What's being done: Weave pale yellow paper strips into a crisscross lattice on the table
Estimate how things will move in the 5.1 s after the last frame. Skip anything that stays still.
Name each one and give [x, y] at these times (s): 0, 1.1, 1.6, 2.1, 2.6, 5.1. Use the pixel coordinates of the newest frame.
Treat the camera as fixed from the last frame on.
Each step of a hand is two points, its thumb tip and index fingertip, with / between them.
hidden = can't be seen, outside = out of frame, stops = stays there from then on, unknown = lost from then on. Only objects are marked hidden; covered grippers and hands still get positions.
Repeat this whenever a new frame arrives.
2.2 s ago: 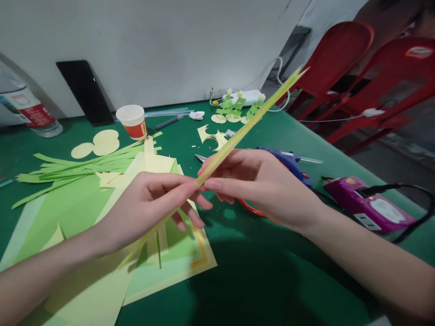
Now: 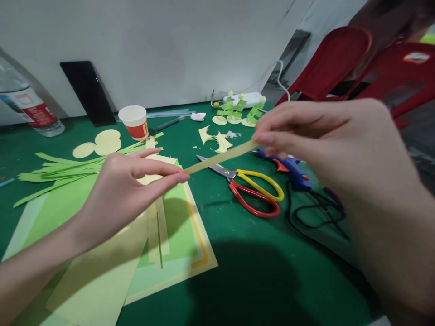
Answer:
long pale yellow paper strip: [194, 168] [229, 176] [230, 196] [255, 174] [254, 155] [198, 160]
left hand: [187, 180]/[190, 182] [172, 194]/[171, 200] [201, 201]/[205, 204] [181, 180]/[180, 187] [163, 155]/[161, 161] unknown
right hand: [252, 138]/[258, 146] [258, 162]/[260, 174] [209, 195]/[206, 205] [229, 174]/[226, 186] [276, 154]/[273, 156] [202, 167]/[196, 175]

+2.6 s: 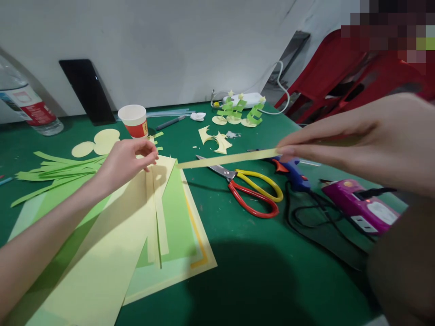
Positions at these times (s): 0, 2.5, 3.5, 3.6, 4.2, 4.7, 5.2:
long pale yellow paper strip: [255, 155] [198, 160] [180, 181] [181, 182] [179, 187] [150, 151] [143, 152]
red and yellow handled scissors: [241, 182] [241, 182] [241, 182] [241, 182] [240, 184] [271, 162] [258, 217]
right hand: [277, 154]/[273, 157] [202, 167]/[196, 175] [212, 172]/[200, 171] [236, 175]/[220, 169] [252, 202]/[236, 172] [260, 176]/[243, 169] [282, 253]/[224, 237]

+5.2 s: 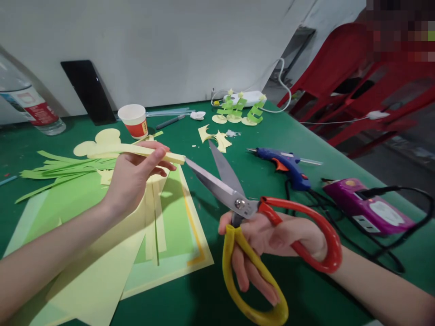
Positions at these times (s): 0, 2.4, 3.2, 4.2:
long pale yellow paper strip: [139, 150] [167, 166] [170, 161] [138, 125]
red and yellow handled scissors: [251, 215] [242, 229] [244, 226] hidden
left hand: [166, 147]/[167, 153] [202, 196]/[202, 195] [184, 168]/[185, 173] [137, 122]/[142, 124]
right hand: [276, 251]/[219, 235] [240, 240]/[261, 283] [248, 252]/[217, 237] unknown

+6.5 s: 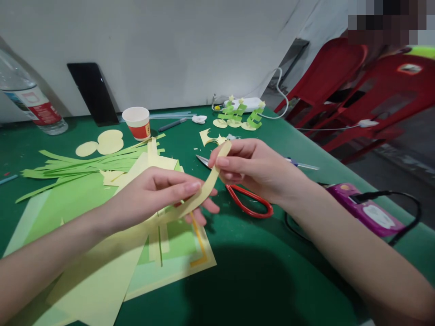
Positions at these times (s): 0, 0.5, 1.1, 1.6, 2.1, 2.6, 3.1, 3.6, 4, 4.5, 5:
long pale yellow paper strip: [180, 211] [174, 225] [190, 219] [199, 226] [226, 173] [190, 175] [197, 175] [192, 174] [191, 174] [207, 196] [188, 180]
left hand: [205, 186]/[220, 203] [210, 199]/[209, 202] [197, 178]/[211, 199] [208, 192]/[207, 195] unknown
right hand: [213, 163]/[214, 170] [203, 177]/[202, 177] [201, 178]/[203, 182] [197, 177]/[207, 178] [254, 108]/[261, 113] [200, 184]/[197, 178] [204, 184]/[209, 171] [217, 167]/[220, 175] [234, 154]/[228, 151] [205, 193]/[200, 202] [238, 164]/[242, 173]

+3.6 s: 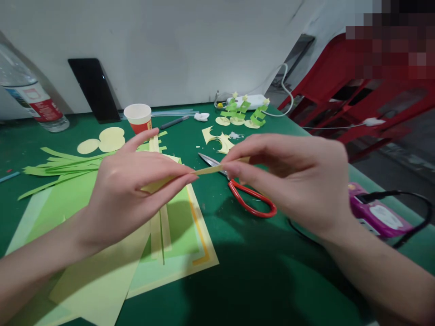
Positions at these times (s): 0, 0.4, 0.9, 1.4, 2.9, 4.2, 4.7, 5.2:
long pale yellow paper strip: [196, 172] [194, 171] [210, 194] [191, 178] [199, 182] [205, 171] [220, 153] [242, 160]
left hand: [192, 181]/[193, 184] [191, 179]/[189, 191] [199, 201]/[197, 211] [183, 187]/[180, 201] [185, 190]/[191, 194] [174, 176]/[173, 182] [160, 166]/[156, 172] [172, 155]/[176, 154]
right hand: [221, 164]/[225, 172] [238, 151]/[233, 148] [208, 192]/[203, 200] [243, 161]/[246, 171] [225, 180]/[226, 190] [270, 161]/[268, 168] unknown

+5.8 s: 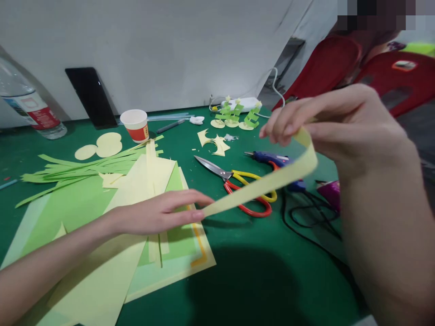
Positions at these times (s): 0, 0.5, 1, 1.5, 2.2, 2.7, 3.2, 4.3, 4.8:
long pale yellow paper strip: [279, 178] [198, 244] [181, 237] [183, 240] [179, 239] [208, 232] [216, 223] [211, 238] [215, 224]
left hand: [208, 216]/[219, 210] [218, 212]/[221, 215] [205, 193]/[212, 193] [202, 187]/[199, 213] [197, 183]/[190, 201] [208, 208]/[191, 223] unknown
right hand: [304, 130]/[287, 139] [218, 181]/[206, 193] [201, 171]/[193, 164] [191, 181]/[198, 190] [189, 181]/[201, 183] [188, 166]/[201, 171] [203, 151]/[214, 156] [191, 189]/[201, 199] [196, 183]/[201, 194]

